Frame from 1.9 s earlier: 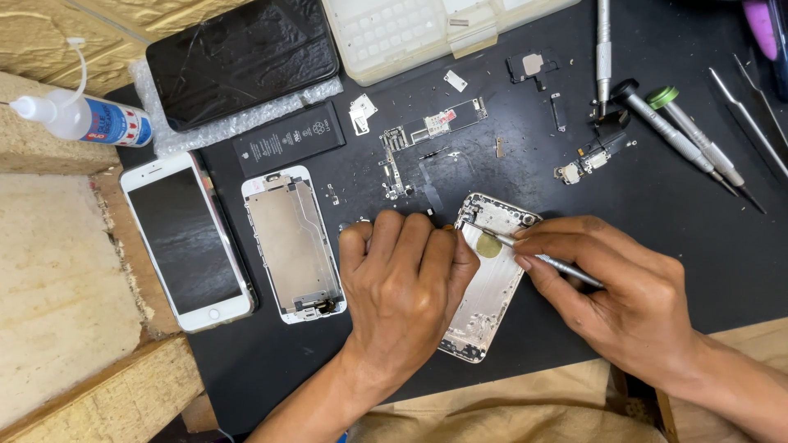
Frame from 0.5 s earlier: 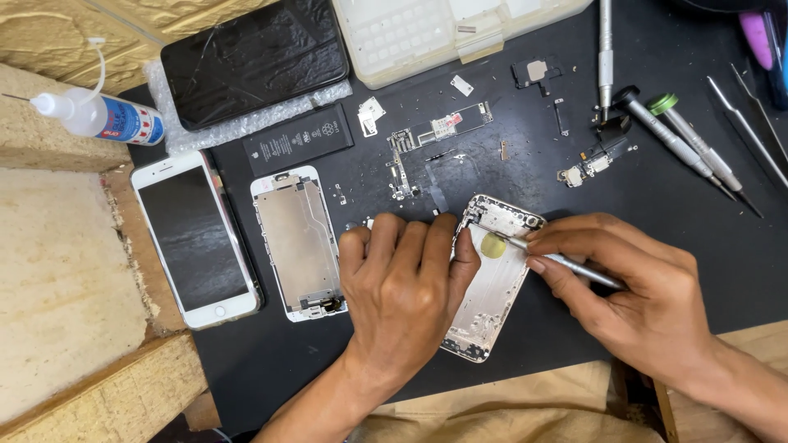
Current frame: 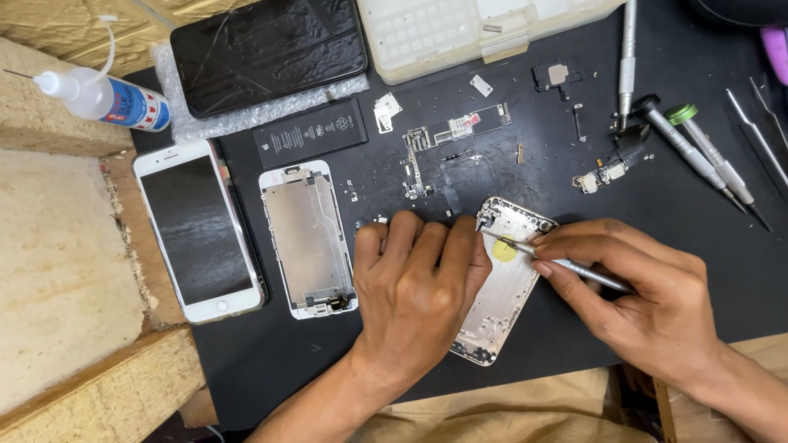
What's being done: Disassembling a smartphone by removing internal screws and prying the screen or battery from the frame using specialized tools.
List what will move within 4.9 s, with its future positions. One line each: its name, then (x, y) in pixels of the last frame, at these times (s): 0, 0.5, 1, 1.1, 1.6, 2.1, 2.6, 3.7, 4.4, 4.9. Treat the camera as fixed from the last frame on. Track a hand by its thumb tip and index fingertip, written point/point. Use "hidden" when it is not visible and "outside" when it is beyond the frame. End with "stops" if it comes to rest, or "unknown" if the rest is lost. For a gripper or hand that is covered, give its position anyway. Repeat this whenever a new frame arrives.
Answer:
slim silver precision screwdriver: (558, 260) (565, 259) (576, 221) (575, 218) (586, 209) (595, 208) (597, 206) (562, 253) (553, 251) (542, 251)
left hand: (463, 214)/(463, 231) (463, 217)/(463, 228) (454, 222)/(464, 234) (455, 223)/(465, 233) (458, 219)/(463, 232) (454, 218)/(463, 236) (453, 221)/(464, 235) (471, 216)/(472, 225) (475, 218)/(471, 224) (480, 222)/(471, 222)
right hand: (538, 267)/(544, 260) (543, 264)/(550, 254) (559, 225)/(561, 216) (558, 223)/(556, 213) (568, 216)/(569, 204) (578, 211)/(582, 202) (578, 210)/(582, 201) (547, 259)/(548, 247) (547, 266)/(539, 256) (537, 259)/(541, 249)

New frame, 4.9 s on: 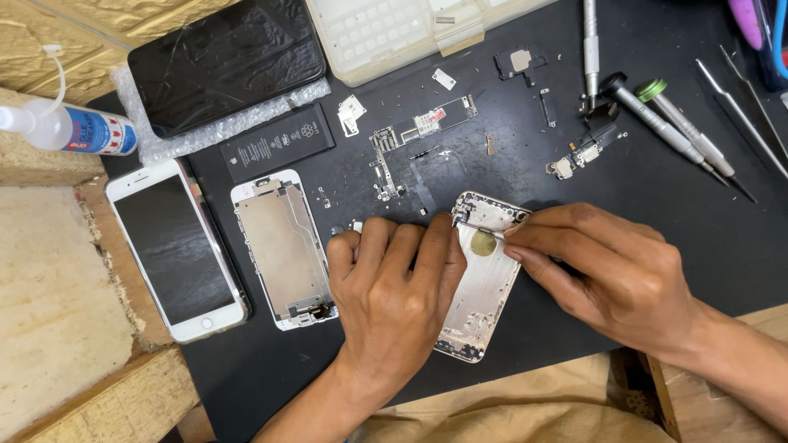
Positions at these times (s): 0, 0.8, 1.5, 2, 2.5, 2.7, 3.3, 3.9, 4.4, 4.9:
slim silver precision screwdriver: (517, 242) (523, 233) (518, 234) (521, 238) (527, 236) (529, 238) stops
right hand: (513, 252)/(517, 241) (521, 248)/(526, 234) (512, 253)/(516, 232) (503, 254)/(516, 223) (504, 249)/(517, 224) (501, 251)/(529, 223) (498, 243)/(518, 221) (495, 241)/(518, 225) (493, 246)/(520, 218) (500, 234)/(525, 235)

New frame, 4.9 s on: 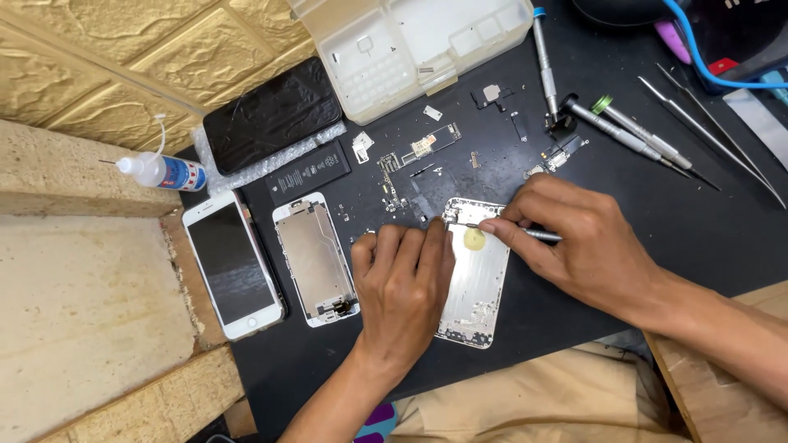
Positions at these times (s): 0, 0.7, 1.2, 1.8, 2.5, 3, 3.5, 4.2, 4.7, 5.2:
slim silver precision screwdriver: (515, 230) (516, 231) (520, 231) (544, 205) (544, 205) (548, 215) (523, 264) (519, 261) stops
left hand: (445, 224)/(440, 221) (448, 229)/(440, 223) (448, 231)/(438, 221) (444, 231)/(435, 228) (443, 230)/(435, 224) (444, 229)/(434, 247) (451, 231)/(447, 238) stops
right hand: (485, 229)/(509, 231) (487, 239)/(510, 231) (494, 240)/(510, 227) (521, 212)/(527, 196) (520, 210)/(527, 196) (521, 220)/(532, 209) (506, 270)/(513, 258) (497, 267)/(507, 256) (492, 268)/(504, 256) (487, 275)/(499, 253)

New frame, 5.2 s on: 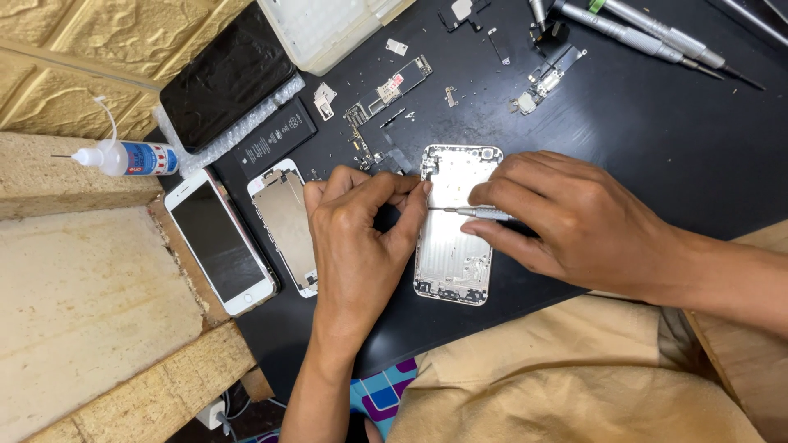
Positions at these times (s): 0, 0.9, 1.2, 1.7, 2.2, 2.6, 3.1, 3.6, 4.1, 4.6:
slim silver precision screwdriver: (495, 213) (490, 211) (488, 211) (489, 209) (485, 210) (482, 210) (483, 209) (484, 206) (490, 176) (488, 175)
left hand: (427, 189)/(423, 195) (424, 191)/(423, 192) (423, 191)/(424, 194) (422, 192)/(423, 189) (406, 204)/(421, 184) (401, 209)/(418, 184) (394, 212)/(421, 190) (398, 209)/(417, 182) (422, 198)/(413, 188) (440, 203)/(421, 187)
right hand: (464, 231)/(476, 205) (466, 225)/(484, 207) (464, 226)/(484, 208) (461, 223)/(484, 209) (460, 219)/(485, 207) (456, 225)/(477, 203) (455, 225)/(480, 204) (460, 223)/(478, 205) (467, 193)/(485, 172) (464, 192)/(483, 171)

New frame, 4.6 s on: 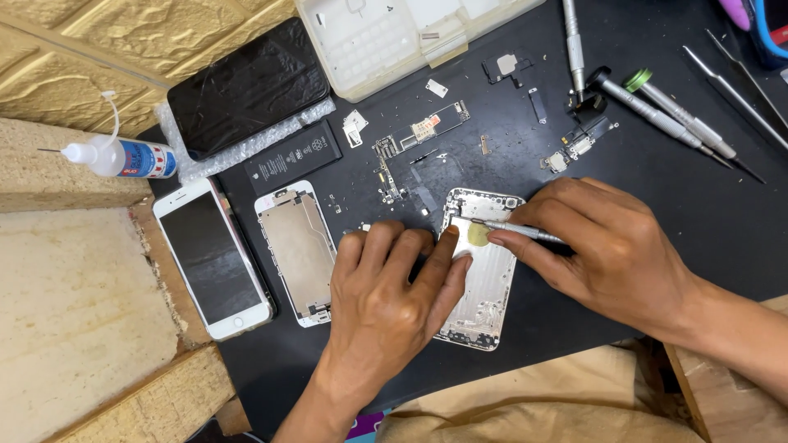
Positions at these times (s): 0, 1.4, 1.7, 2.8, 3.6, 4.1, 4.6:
slim silver precision screwdriver: (518, 229) (518, 228) (516, 226) (517, 227) (530, 227) (529, 227) (536, 229)
silver phone back housing: (475, 268) (473, 269) (471, 266) (472, 269) (481, 269) (484, 271) (490, 274)
left hand: (471, 252)/(453, 233) (450, 237)/(433, 221) (446, 235)/(436, 219) (452, 238)/(441, 208) (464, 234)/(456, 207) (465, 234)/(458, 208) (468, 230)/(463, 209)

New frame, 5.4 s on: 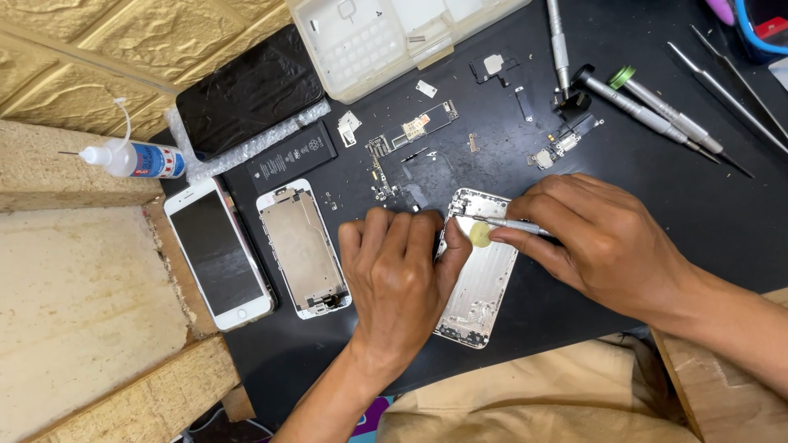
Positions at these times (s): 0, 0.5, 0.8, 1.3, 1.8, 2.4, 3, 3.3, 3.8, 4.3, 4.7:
slim silver precision screwdriver: (517, 225) (517, 227) (531, 214) (489, 199) (489, 199) (526, 189) (528, 191) (534, 203) (527, 230) stops
right hand: (493, 241)/(513, 219) (499, 245)/(515, 219) (507, 230)/(522, 208) (468, 214)/(479, 197) (470, 213)/(479, 197) (509, 200)/(518, 182) (507, 202)/(517, 185) (509, 213)/(524, 197) (505, 240)/(519, 222) stops

